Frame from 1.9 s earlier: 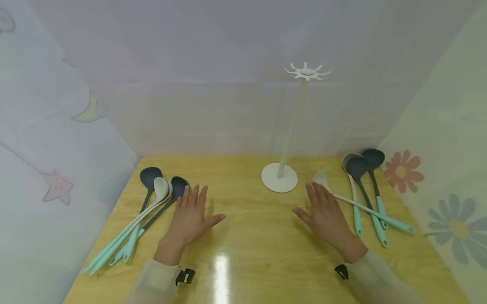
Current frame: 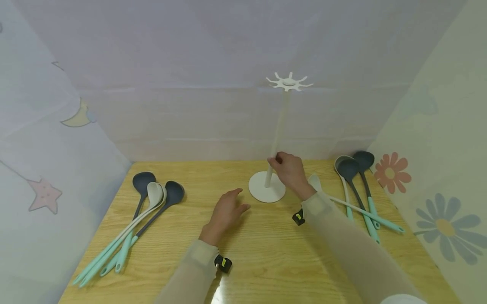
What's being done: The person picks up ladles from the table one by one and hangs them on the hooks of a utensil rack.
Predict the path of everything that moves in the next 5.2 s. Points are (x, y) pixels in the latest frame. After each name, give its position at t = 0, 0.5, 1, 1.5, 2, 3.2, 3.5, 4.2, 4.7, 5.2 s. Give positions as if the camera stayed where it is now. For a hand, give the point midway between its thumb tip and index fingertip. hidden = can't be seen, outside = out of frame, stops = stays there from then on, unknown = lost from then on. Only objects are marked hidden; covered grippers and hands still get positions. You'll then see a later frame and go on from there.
white utensil rack: (277, 140) (267, 150) (260, 158) (256, 164) (252, 167) stops
left hand: (250, 198) (250, 201) (249, 204) (245, 209) (242, 212) (254, 165) (262, 160) stops
right hand: (275, 161) (264, 170) (258, 179) (254, 186) (252, 190) (252, 194) (257, 203) (322, 199) (362, 207) (364, 212)

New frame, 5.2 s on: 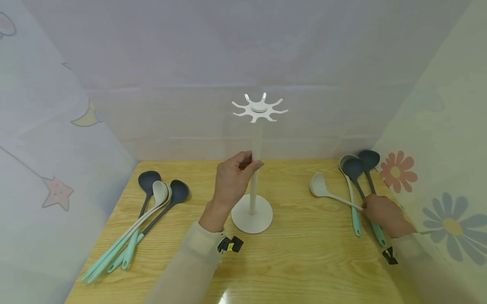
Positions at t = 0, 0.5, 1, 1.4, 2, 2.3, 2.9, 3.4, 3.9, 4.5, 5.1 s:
white ladle with mint handle: (353, 204) (335, 211) (311, 197) (303, 194) (293, 182) (285, 178) (278, 178) (272, 175) (267, 174) (263, 173) (263, 173)
right hand: (369, 211) (340, 214) (314, 203) (305, 195) (291, 181) (284, 177) (278, 175) (273, 171) (269, 168) stops

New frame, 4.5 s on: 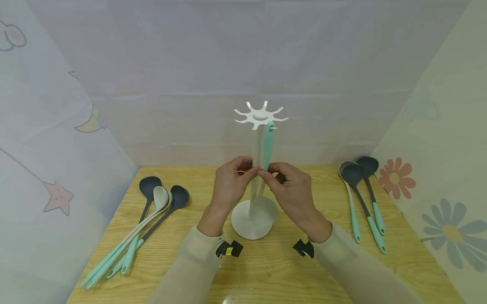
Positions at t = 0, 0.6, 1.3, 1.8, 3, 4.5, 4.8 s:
dark ladle with mint handle: (366, 209) (366, 209) (366, 209) (366, 209) (365, 207) (348, 190) (347, 186)
right hand: (266, 173) (266, 173) (272, 175) (305, 182) (378, 220) (347, 191) (345, 183)

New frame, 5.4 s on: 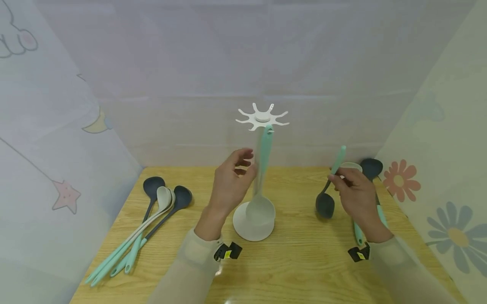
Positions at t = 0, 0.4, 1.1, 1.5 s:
dark ladle with mint handle: (330, 181) (313, 174) (294, 176) (287, 172)
left hand: (260, 158) (256, 133) (261, 129) (261, 129)
right hand: (337, 176) (317, 167) (294, 166) (289, 164)

